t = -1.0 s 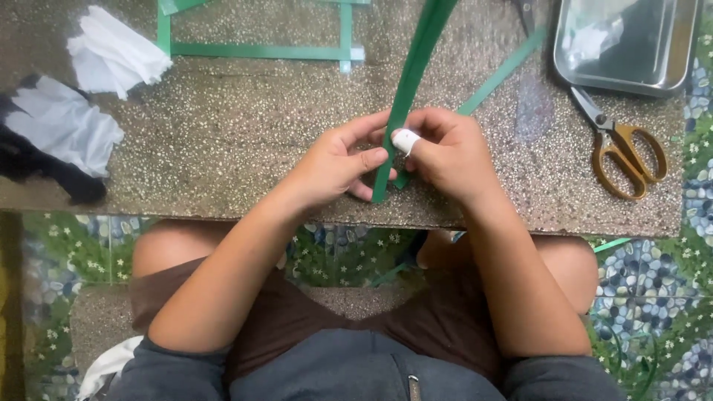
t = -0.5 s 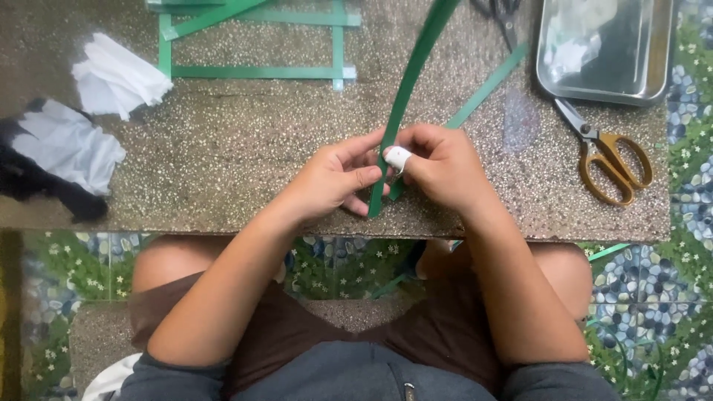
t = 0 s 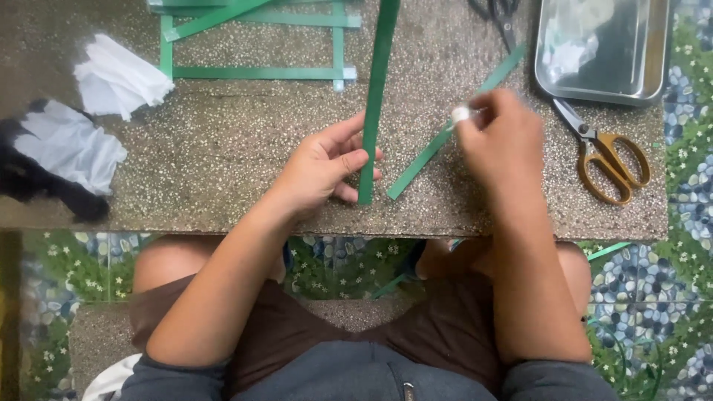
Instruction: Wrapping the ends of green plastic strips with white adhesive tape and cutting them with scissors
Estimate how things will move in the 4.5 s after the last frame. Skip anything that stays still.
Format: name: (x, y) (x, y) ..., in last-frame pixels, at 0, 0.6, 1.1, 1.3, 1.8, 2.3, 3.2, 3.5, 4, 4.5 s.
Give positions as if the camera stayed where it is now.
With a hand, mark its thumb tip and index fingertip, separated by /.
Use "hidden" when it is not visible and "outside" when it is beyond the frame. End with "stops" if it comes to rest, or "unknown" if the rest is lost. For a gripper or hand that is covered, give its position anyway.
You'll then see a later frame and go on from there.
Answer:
long green plastic strips: (377, 84) (371, 82) (345, 78) (355, 77) (388, 70) (395, 62) (399, 69) stops
short green plastic strip: (455, 124) (454, 123) (453, 131) (457, 127) (461, 125) (480, 131) (375, 97) (365, 93) (357, 82) (368, 91)
small translucent plastic sheet: hidden hidden hidden hidden hidden hidden hidden (516, 114) (458, 126) (381, 141)
left hand: (368, 154)/(369, 111) (361, 148)/(362, 106) (342, 140)/(335, 92) (349, 142)/(344, 99) (372, 157)/(365, 112) (378, 152)/(377, 122) (374, 144)/(385, 134) (364, 131)/(376, 111) (365, 144)/(369, 99) (369, 153)/(373, 102)
right hand: (454, 120)/(464, 111) (456, 127)/(472, 102) (463, 150)/(470, 132) (466, 156)/(469, 143) (471, 156)/(475, 141) (493, 143)/(485, 135) (504, 102)/(528, 94) (508, 127)/(538, 105) (464, 125)/(469, 118) (390, 146)/(395, 133)

